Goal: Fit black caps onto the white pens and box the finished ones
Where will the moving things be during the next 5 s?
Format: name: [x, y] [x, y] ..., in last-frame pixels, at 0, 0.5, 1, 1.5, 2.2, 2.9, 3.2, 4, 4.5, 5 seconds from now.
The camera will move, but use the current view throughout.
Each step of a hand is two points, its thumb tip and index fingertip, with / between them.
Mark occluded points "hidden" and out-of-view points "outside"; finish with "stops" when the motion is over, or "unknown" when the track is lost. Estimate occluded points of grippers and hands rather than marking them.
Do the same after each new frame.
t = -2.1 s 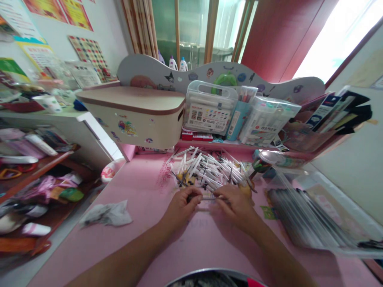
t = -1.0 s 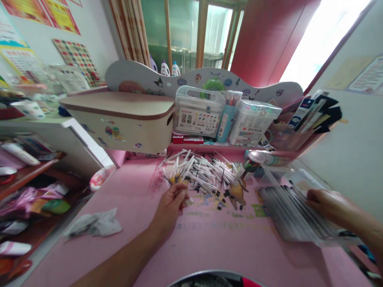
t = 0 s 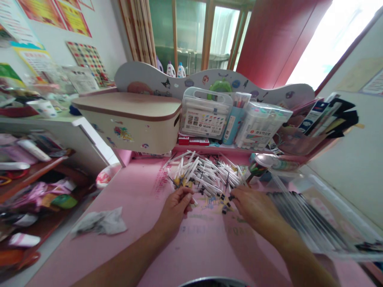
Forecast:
white pen with black cap: hidden hidden [193, 194] [193, 202] [199, 205] [201, 206] [202, 206] [194, 204] [199, 205] [203, 206]
thin black pen refill: hidden hidden hidden hidden [227, 181] [215, 192] [209, 200] hidden hidden hidden
left hand: [192, 194]/[193, 194] [195, 195]/[194, 196] [194, 193]/[196, 197] [198, 199]/[201, 206] [203, 206]/[205, 207] [205, 213]/[209, 202] unknown
right hand: [238, 198]/[233, 200] [217, 191]/[216, 191] [209, 197]/[205, 198] [227, 185]/[225, 183] [230, 187]/[227, 182] [214, 190]/[216, 190] [209, 200]/[210, 196] [218, 207]/[214, 209] [212, 198]/[210, 194] [211, 204]/[207, 204]

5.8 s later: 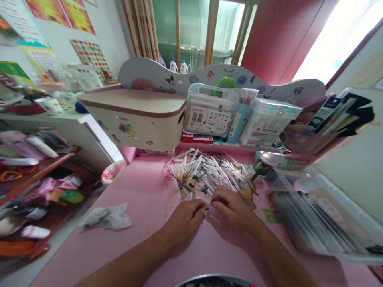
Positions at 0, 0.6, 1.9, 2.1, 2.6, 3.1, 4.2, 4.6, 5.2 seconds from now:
white pen with black cap: [207, 206] [209, 206] [210, 205] [200, 203] [190, 194] [192, 194] [195, 190] [194, 190] [195, 197]
left hand: [205, 211]/[208, 220] [205, 212]/[210, 218] [204, 211]/[209, 214] [203, 201]/[206, 206] [192, 186]/[192, 190] [193, 186]/[193, 192] [192, 187]/[193, 187] [196, 187]/[193, 188] [207, 201]/[204, 200]
right hand: [214, 203]/[215, 208] [214, 200]/[217, 210] [216, 196]/[222, 207] [218, 190]/[218, 198] [208, 198]/[205, 196] [209, 201]/[207, 199] [210, 197]/[212, 196] [210, 198]/[211, 197] [208, 208]/[205, 211]

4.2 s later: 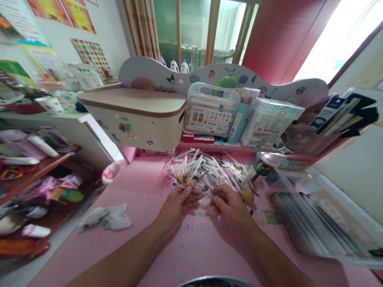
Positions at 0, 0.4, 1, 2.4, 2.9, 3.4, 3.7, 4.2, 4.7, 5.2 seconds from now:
small black pen cap: hidden hidden hidden hidden hidden hidden hidden [221, 226] [217, 231] [218, 243]
pile of white pen parts: [209, 171] [209, 171] [209, 171] [209, 171] [209, 171] [209, 171] [210, 174] [202, 176] stops
left hand: [193, 188]/[193, 188] [196, 187]/[193, 189] [207, 202]/[205, 201] [207, 206]/[206, 201] [208, 207]/[207, 204] [207, 207]/[207, 205] [207, 207]/[207, 205] [207, 207]/[206, 205] [213, 240]/[220, 231] [216, 236]/[215, 239]
right hand: [210, 198]/[212, 196] [210, 199]/[211, 198] [208, 209]/[206, 212] unknown

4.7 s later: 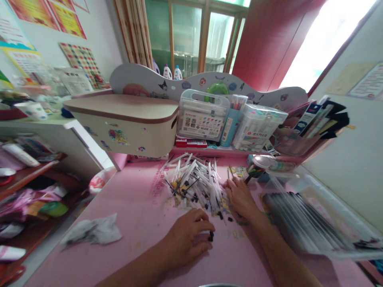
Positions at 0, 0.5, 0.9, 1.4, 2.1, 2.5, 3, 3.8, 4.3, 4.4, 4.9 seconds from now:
white pen with black cap: hidden hidden hidden hidden hidden hidden [202, 212] [199, 209] [191, 201] [190, 199] [187, 196]
thin black pen refill: hidden hidden hidden hidden hidden [220, 193] [220, 193] [221, 194] [225, 181] [222, 205] [217, 214]
small black pen cap: [211, 237] [213, 249] [214, 259] hidden hidden hidden hidden hidden hidden hidden hidden
left hand: [207, 247]/[214, 236] [211, 242]/[210, 245] [205, 232]/[210, 227] outside/[223, 286] [211, 232]/[209, 235] [206, 226]/[206, 230] [209, 218]/[211, 212] [204, 211]/[200, 208] [195, 198]/[191, 198] [194, 197]/[191, 195] [190, 195]/[187, 194]
right hand: [228, 187]/[225, 186] [227, 199]/[221, 204] [229, 201]/[225, 202] [229, 192]/[224, 192] [233, 191]/[230, 186] [236, 197]/[236, 202] [212, 220]/[208, 222] [230, 206]/[230, 210] [233, 206]/[239, 206] [235, 219]/[237, 211] [236, 230]/[237, 221]

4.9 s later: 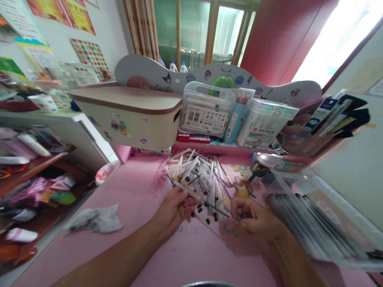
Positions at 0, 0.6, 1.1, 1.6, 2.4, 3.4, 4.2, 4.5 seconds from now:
white pen with black cap: [187, 191] [194, 199] [198, 205] [193, 196] stops
left hand: [191, 190]/[188, 189] [200, 199]/[194, 197] [199, 204]/[199, 202] [193, 194]/[194, 194] [196, 196]/[197, 194] [198, 199]/[198, 196] stops
right hand: [237, 229]/[238, 219] [218, 215]/[223, 211] [221, 214]/[221, 212] [253, 212]/[245, 200] [213, 205]/[217, 204] [218, 198]/[218, 211] [217, 201]/[217, 211] [217, 205]/[216, 206]

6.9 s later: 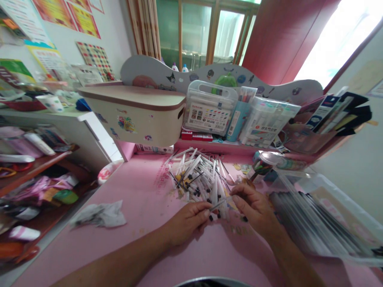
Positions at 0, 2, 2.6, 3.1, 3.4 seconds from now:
white pen with black cap: [218, 204] [230, 201] [329, 198] hidden hidden
left hand: [212, 212]/[219, 215] [209, 209]/[208, 193] stops
right hand: [232, 197]/[230, 197] [233, 206]/[230, 209] [316, 185]/[310, 172] unknown

